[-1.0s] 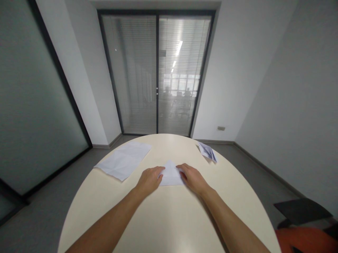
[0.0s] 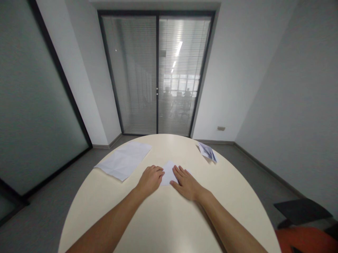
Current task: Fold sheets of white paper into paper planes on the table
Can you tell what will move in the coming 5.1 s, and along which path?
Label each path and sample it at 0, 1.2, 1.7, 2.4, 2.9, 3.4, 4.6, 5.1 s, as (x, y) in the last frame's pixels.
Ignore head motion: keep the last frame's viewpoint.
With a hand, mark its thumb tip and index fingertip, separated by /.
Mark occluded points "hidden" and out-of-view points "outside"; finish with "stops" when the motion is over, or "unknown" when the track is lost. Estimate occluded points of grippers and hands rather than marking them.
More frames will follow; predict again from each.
white paper sheet folded into a triangular shape: (170, 174) (171, 173) (171, 170) (166, 175) (167, 174) (169, 172) (173, 165) (172, 172)
left hand: (161, 175)/(165, 175) (166, 177)/(166, 169) (171, 183)/(175, 177) (166, 178)/(165, 172) (165, 183)/(169, 173) (168, 184)/(170, 176) (158, 165)/(161, 164) (158, 170)/(159, 165)
right hand: (171, 182)/(173, 169) (173, 180)/(177, 167) (173, 180)/(176, 167) (175, 184)/(167, 184) (176, 182)/(171, 175) (173, 182)/(171, 176) (185, 165)/(185, 160) (187, 166)/(187, 160)

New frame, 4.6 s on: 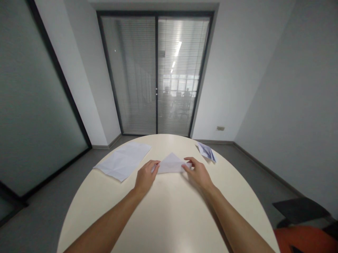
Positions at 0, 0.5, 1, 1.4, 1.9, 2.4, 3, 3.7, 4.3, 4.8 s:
white paper sheet folded into a triangular shape: (172, 164) (171, 172) (173, 174) (170, 174) (171, 173) stops
left hand: (158, 165)/(160, 164) (157, 170)/(159, 165) (158, 174)/(163, 172) (162, 178)/(169, 176) (168, 184)/(170, 175) (167, 184)/(169, 175) (167, 183)/(168, 175) (166, 177)/(168, 176) (160, 173)/(164, 170) (163, 176)/(168, 176)
right hand: (184, 165)/(184, 160) (186, 165)/(187, 160) (187, 169)/(187, 163) (170, 183)/(168, 171) (172, 181)/(174, 168) (173, 184)/(175, 167) (175, 182)/(171, 173) (178, 178)/(175, 176) (183, 173)/(184, 175) (167, 183)/(166, 170)

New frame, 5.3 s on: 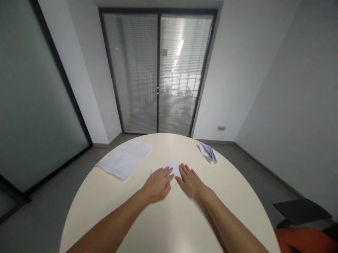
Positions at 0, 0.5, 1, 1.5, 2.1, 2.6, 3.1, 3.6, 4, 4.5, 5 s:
left hand: (169, 182)/(176, 176) (169, 179)/(171, 172) (170, 180)/(172, 171) (167, 178)/(171, 173) (164, 176)/(168, 174) (164, 174)/(167, 173) (163, 172)/(166, 172) (162, 170)/(163, 172) (162, 171)/(163, 172) (163, 173)/(163, 174) (162, 173)/(163, 169)
right hand: (177, 177)/(180, 166) (177, 177)/(180, 166) (176, 177)/(179, 165) (175, 179)/(174, 167) (177, 178)/(175, 168) (182, 174)/(178, 170) (185, 172)/(179, 167) (188, 170)/(183, 166) (187, 169)/(185, 166) (187, 174)/(184, 164) (185, 174)/(183, 166)

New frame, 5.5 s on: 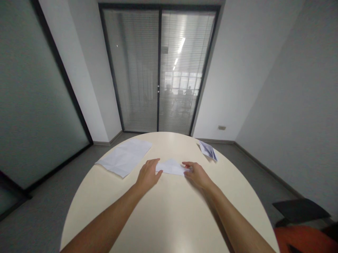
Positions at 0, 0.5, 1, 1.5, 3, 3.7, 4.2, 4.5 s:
white paper sheet folded into a triangular shape: (172, 168) (172, 167) (172, 166) (173, 171) (173, 174) (174, 175) (174, 172) (173, 175)
left hand: (160, 170)/(160, 160) (159, 170)/(161, 161) (158, 169)/(161, 160) (158, 176)/(163, 174) (155, 178)/(158, 175) (155, 178)/(157, 176) (156, 173)/(159, 173) (157, 172)/(158, 174)
right hand: (187, 173)/(183, 163) (185, 174)/(182, 165) (187, 172)/(183, 168) (192, 176)/(184, 173) (192, 175)/(188, 174) (192, 173)/(187, 173) stops

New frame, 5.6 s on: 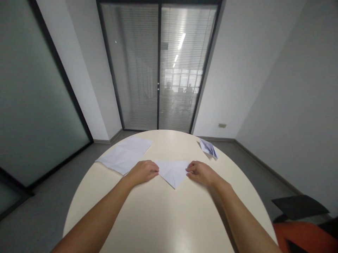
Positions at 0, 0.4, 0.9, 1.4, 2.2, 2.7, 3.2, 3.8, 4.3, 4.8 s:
white paper sheet folded into a triangular shape: (173, 172) (172, 168) (173, 165) (171, 163) (169, 165) (171, 165) (171, 165) (167, 165) stops
left hand: (158, 173)/(159, 173) (159, 171)/(160, 170) (157, 166)/(158, 167) (156, 164)/(157, 165) (156, 169)/(161, 170) (160, 170)/(159, 172) (159, 169)/(160, 172) (161, 171)/(163, 170) stops
right hand: (189, 174)/(186, 173) (187, 168)/(186, 172) (187, 170)/(186, 169) (187, 165)/(184, 163) (179, 171)/(175, 169) (186, 171)/(183, 173) (186, 171)/(184, 172) (172, 171)/(169, 169) stops

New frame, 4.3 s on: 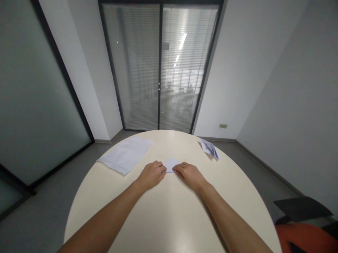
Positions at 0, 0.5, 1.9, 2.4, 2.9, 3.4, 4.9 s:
white paper sheet folded into a triangular shape: (171, 166) (171, 165) (174, 162) (171, 165) (171, 166) (169, 167) (177, 173)
left hand: (165, 172)/(166, 172) (165, 171)/(165, 172) (165, 168)/(170, 159) (164, 162)/(165, 158) (161, 162)/(164, 158) (160, 159)/(163, 156) (165, 165)/(172, 163)
right hand: (176, 171)/(173, 171) (177, 172)/(173, 169) (180, 164)/(188, 148) (181, 166)/(178, 151) (183, 167)/(178, 152) (180, 171)/(174, 164) (184, 157)/(182, 159)

